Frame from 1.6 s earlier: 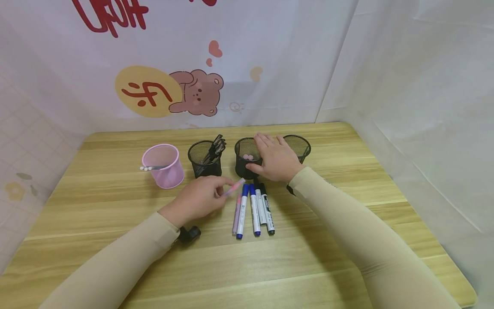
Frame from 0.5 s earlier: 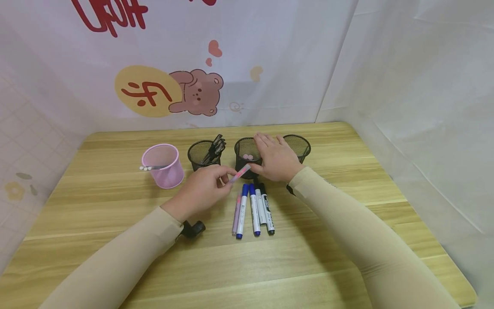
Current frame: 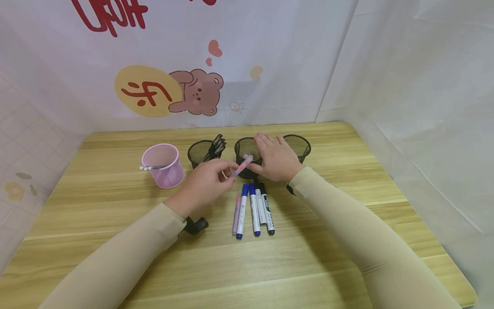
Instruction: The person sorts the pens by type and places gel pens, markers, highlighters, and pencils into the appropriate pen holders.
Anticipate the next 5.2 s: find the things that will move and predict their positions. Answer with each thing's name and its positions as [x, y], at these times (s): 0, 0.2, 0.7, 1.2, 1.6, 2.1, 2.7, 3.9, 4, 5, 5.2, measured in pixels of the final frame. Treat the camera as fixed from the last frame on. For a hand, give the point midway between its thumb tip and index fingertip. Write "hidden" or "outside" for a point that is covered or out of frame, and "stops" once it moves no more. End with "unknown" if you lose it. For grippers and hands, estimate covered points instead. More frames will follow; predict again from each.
pink highlighter: [241, 167] [242, 165] [248, 155] [251, 142] [251, 137] [250, 136] [251, 142] hidden hidden hidden hidden
left hand: [238, 175] [240, 172] [246, 163] [250, 150] [251, 143] [251, 140] [251, 144] [249, 147] [249, 148] [248, 167] [246, 174]

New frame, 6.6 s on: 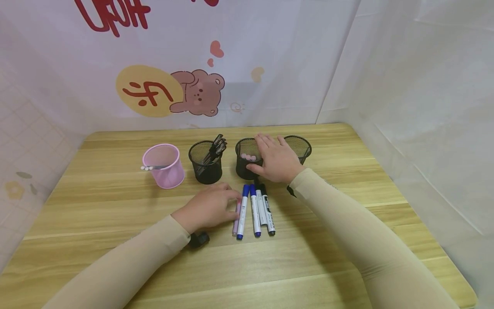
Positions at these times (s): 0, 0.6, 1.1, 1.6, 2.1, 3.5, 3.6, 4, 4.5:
pink highlighter: [236, 217] [234, 216] [230, 206] [229, 203] [230, 201] [235, 187] [236, 186] [236, 181] [238, 177]
left hand: [242, 209] [239, 210] [233, 206] [230, 206] [230, 205] [234, 190] [234, 189] [234, 186] [236, 181]

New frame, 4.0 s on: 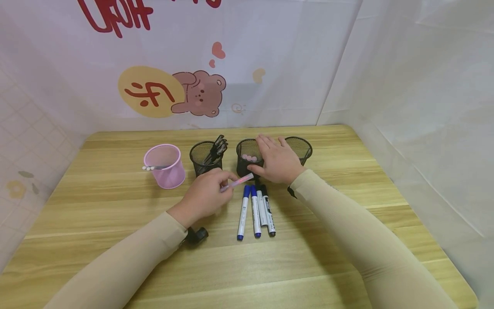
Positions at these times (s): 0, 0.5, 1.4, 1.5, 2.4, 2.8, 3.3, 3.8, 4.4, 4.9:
pink highlighter: [237, 182] [238, 178] [246, 166] [246, 164] [251, 153] [252, 148] [252, 141] [252, 140] hidden hidden
left hand: [235, 186] [237, 181] [244, 169] [245, 167] [251, 157] [252, 152] [252, 145] stops

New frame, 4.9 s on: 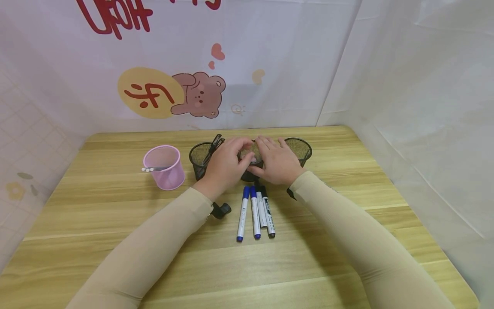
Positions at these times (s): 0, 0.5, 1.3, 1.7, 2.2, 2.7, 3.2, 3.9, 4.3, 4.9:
left hand: [253, 149] [252, 154] [243, 174] [240, 180] [238, 184] [236, 188] [238, 199] [244, 209] [245, 210] [239, 208]
right hand: [252, 153] [252, 152] [252, 152] [254, 152] [264, 147] [292, 144] [295, 151] unknown

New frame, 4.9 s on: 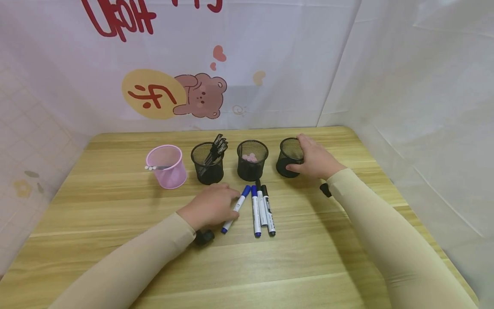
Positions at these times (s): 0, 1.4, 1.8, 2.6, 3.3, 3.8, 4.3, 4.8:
white marker with blue cap: [236, 209] [233, 207] [234, 202] [243, 190] [254, 177] [265, 165] [277, 151] [288, 139]
left hand: [240, 207] [234, 207] [236, 202] [244, 192] [254, 180] [266, 170] [278, 155] [290, 141]

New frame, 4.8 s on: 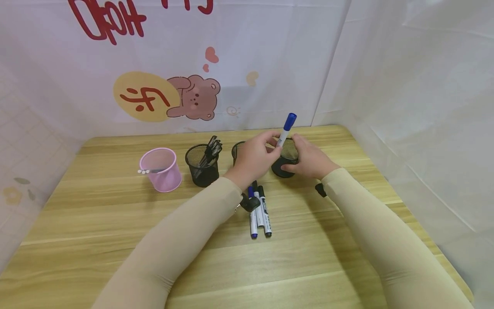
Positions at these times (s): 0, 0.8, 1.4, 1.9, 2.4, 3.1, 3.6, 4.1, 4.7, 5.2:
white marker with blue cap: [282, 139] [291, 138] [293, 152] [288, 157] stops
white marker with blue cap: [252, 215] [252, 215] [252, 215] [252, 215] [252, 215] [252, 215] [252, 215] [252, 215] [252, 211] [244, 209]
left hand: [284, 141] [294, 139] [293, 145] [291, 148] [288, 162] [267, 184] [256, 198] [255, 205] [255, 206] [250, 206]

